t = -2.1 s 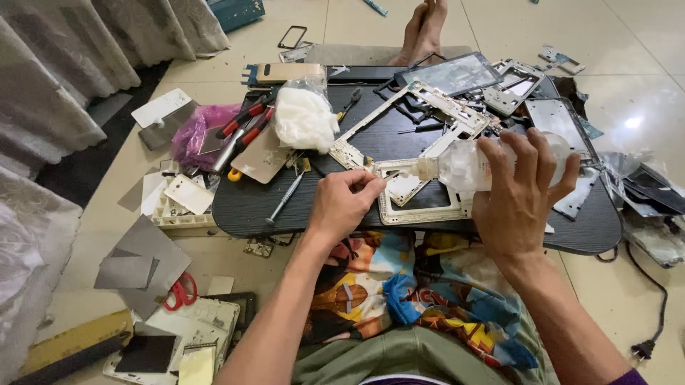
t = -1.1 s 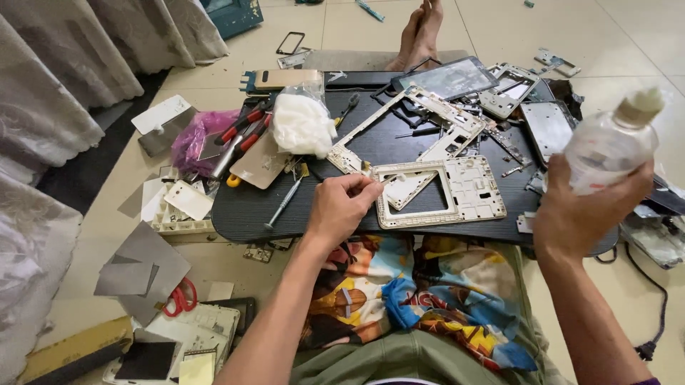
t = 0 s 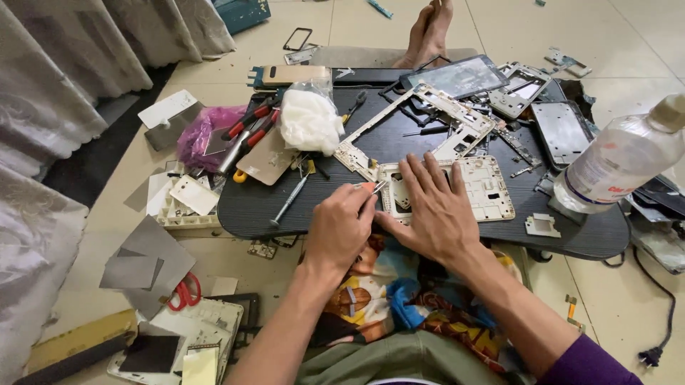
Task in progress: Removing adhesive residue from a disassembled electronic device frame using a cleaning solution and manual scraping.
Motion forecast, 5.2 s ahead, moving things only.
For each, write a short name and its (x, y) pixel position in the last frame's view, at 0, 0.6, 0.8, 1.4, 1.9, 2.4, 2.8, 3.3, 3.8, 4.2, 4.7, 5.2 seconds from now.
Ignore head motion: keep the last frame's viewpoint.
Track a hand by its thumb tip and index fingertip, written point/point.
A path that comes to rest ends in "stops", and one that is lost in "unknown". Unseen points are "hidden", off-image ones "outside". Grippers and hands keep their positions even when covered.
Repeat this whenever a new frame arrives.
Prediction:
metal tweezers with cotton tip: (376, 189) (374, 192) (375, 192) (373, 196) (369, 192) (367, 193) (373, 196) (369, 195) (363, 189) (370, 192) (371, 202) (379, 203)
left hand: (376, 198)/(375, 197) (376, 198)/(377, 196) (377, 199)/(379, 198) (369, 201)/(371, 198) (363, 200)/(367, 200) (362, 199)/(364, 201) (368, 205)/(374, 203) (365, 203)/(371, 197) (361, 197)/(365, 188) (369, 202)/(369, 200) (370, 210)/(372, 201) (375, 214)/(376, 207)
right hand: (381, 214)/(403, 163) (380, 214)/(404, 164) (380, 213)/(404, 164) (381, 212)/(402, 164) (378, 212)/(400, 164) (379, 213)/(399, 167) (381, 215)/(397, 167) (379, 215)/(398, 168) (380, 214)/(399, 166) (379, 212)/(399, 165) (388, 205)/(394, 183) (393, 201)/(401, 198)

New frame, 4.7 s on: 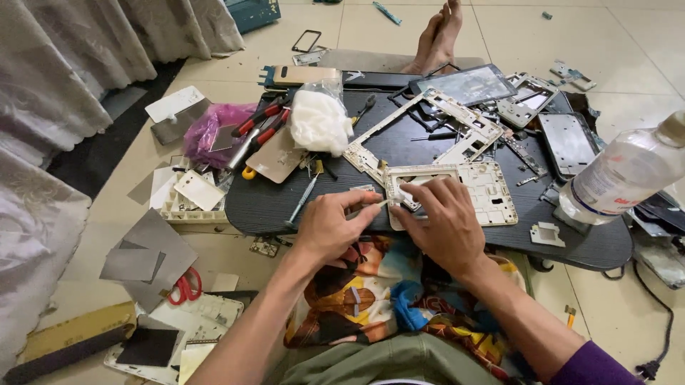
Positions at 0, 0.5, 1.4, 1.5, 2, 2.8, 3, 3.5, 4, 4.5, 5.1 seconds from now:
metal tweezers with cotton tip: (378, 203) (385, 204) (385, 207) (378, 203) (387, 208) (373, 198) (373, 199) (378, 201) (377, 196) (375, 189) (371, 192)
left hand: (376, 211)/(378, 202) (382, 214)/(382, 208) (388, 218)/(389, 211) (382, 211)/(383, 201) (385, 219)/(386, 209) (373, 206)/(374, 200) (372, 208)/(375, 203) (380, 209)/(381, 206) (377, 203)/(380, 197) (376, 197)/(380, 191) (376, 196)/(378, 192)
right hand: (393, 207)/(401, 184) (398, 203)/(406, 200) (400, 204)/(412, 203) (398, 205)/(413, 203) (394, 212)/(413, 203) (379, 215)/(400, 171) stops

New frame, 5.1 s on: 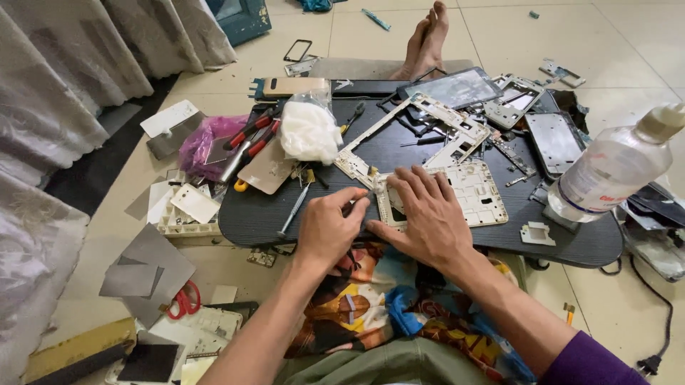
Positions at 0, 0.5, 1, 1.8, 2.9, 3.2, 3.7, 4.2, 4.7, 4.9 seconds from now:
metal tweezers with cotton tip: (360, 199) (359, 200) (363, 207) (364, 195) (367, 196) (368, 195) (367, 187) (370, 196) (362, 190) (367, 197)

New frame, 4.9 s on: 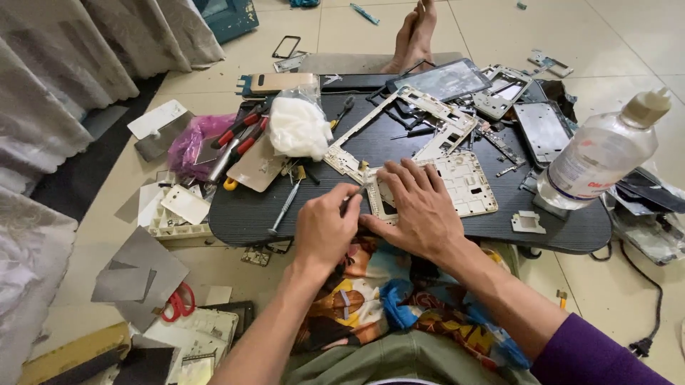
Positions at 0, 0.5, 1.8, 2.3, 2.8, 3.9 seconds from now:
metal tweezers with cotton tip: (356, 192) (353, 191) (355, 193) (351, 196) (356, 209) (356, 210)
left hand: (360, 199)/(362, 196) (355, 197)/(356, 194) (353, 203)/(355, 198) (355, 202)/(356, 198) (361, 215)/(364, 212) (355, 217)/(358, 214)
right hand: (364, 217)/(380, 172) (364, 217)/(381, 172) (363, 217)/(378, 169) (364, 229)/(380, 167) (364, 231)/(380, 166) (380, 230)/(378, 165)

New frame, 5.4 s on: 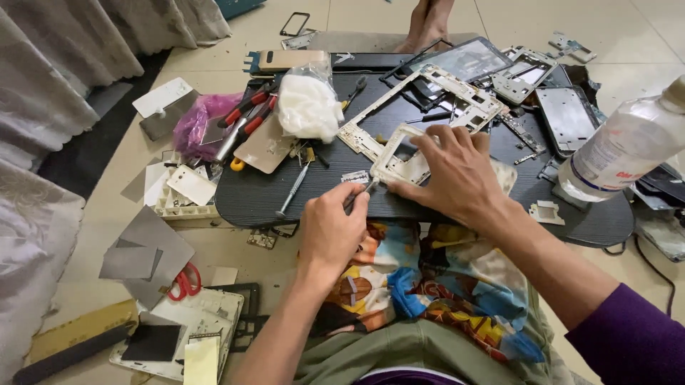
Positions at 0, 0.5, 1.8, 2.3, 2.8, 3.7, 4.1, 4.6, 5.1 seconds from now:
small white device frame: (441, 171) (428, 197) (425, 194) (426, 193) (426, 193) (426, 176) (430, 175) (428, 170) (431, 169)
metal tweezers with cotton tip: (365, 189) (356, 172) (370, 190) (378, 205) (379, 211) (378, 202) (379, 213) (380, 211) (389, 223)
left hand: (366, 197)/(371, 197) (358, 176)/(362, 177) (372, 197)/(374, 195) (385, 217)/(388, 213) (385, 220)/(387, 216) (380, 207)/(382, 204) (381, 223)/(383, 219) (382, 218)/(386, 216) (388, 230)/(390, 232)
right hand: (389, 181)/(412, 140) (385, 174)/(404, 132) (393, 163)/(415, 137) (393, 159)/(419, 136) (397, 159)/(419, 136) (389, 197)/(409, 161) (404, 211)/(411, 160) (412, 225)/(413, 174) (412, 226)/(412, 174)

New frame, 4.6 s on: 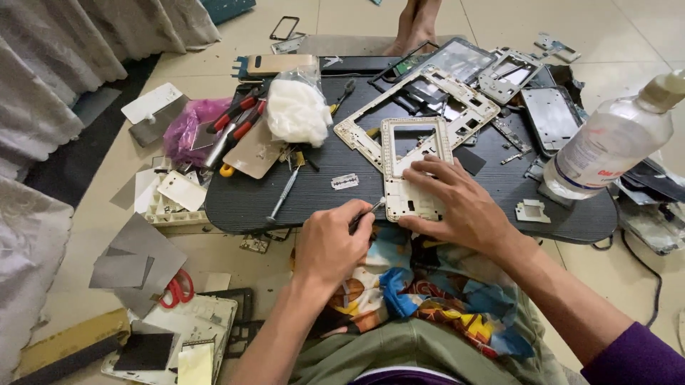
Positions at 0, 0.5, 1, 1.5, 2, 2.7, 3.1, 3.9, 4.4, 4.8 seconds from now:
metal tweezers with cotton tip: (369, 211) (379, 223) (375, 204) (386, 212) (382, 209) (387, 205) (386, 201) (394, 205) (383, 209) (380, 208)
left hand: (371, 217)/(376, 215) (378, 230)/(380, 231) (372, 212)/(374, 213) (387, 218)/(382, 222) (382, 215)/(380, 222) (386, 209)/(387, 209) (390, 206)/(389, 206) (397, 207)/(399, 205) (384, 214)/(387, 211) (375, 210)/(377, 216)
right hand: (402, 224)/(401, 174) (402, 225)/(401, 173) (402, 224)/(401, 173) (403, 223)/(403, 172) (404, 224)/(403, 173) (403, 221)/(404, 172) (406, 204)/(400, 174) (409, 196)/(409, 188) (387, 222)/(399, 171) (387, 221)/(396, 173)

